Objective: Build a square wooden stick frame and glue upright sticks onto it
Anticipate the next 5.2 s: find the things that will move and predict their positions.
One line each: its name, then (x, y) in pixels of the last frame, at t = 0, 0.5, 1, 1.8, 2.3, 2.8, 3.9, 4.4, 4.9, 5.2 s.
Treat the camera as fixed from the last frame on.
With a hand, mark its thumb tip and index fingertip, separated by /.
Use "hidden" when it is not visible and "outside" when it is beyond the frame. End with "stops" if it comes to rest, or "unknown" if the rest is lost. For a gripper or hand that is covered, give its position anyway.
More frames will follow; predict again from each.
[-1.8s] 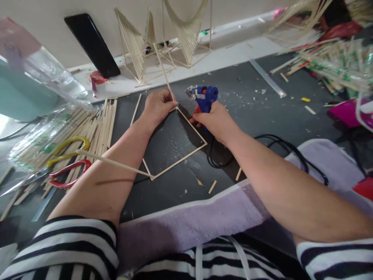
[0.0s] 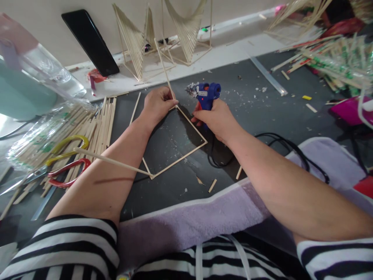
right hand: (191, 113)/(195, 105) (192, 114)/(195, 107) (192, 115)/(196, 109) (192, 115)/(194, 111) (192, 115)/(194, 112) (193, 116)/(194, 112) (193, 116)/(195, 113) (194, 116)/(197, 111) stops

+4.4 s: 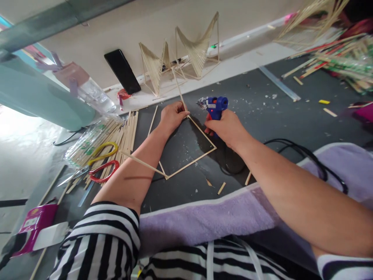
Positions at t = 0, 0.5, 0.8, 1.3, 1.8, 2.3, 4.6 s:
blue hot glue gun: (216, 107) (218, 105) (216, 106) (217, 105) (218, 105) (216, 107) (212, 114)
right hand: (204, 124)/(207, 119) (206, 123)/(209, 118) (206, 125)/(208, 119) (206, 124)/(209, 117) (207, 125)/(208, 117) (207, 126)/(208, 120) (201, 117)/(205, 122)

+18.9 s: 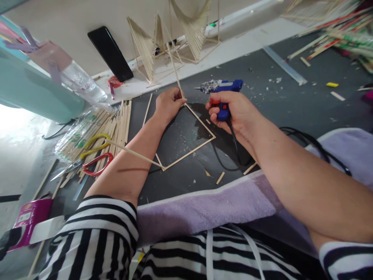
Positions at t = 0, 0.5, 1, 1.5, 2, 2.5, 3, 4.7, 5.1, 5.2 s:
left hand: (185, 100)/(182, 101) (185, 101)/(182, 101) (185, 101)/(182, 101) (184, 101)/(182, 101) (184, 100)/(183, 101) (184, 101)/(182, 101) (184, 101)/(182, 101) (172, 101)/(174, 97) (149, 111)/(147, 107) (148, 122)/(146, 119)

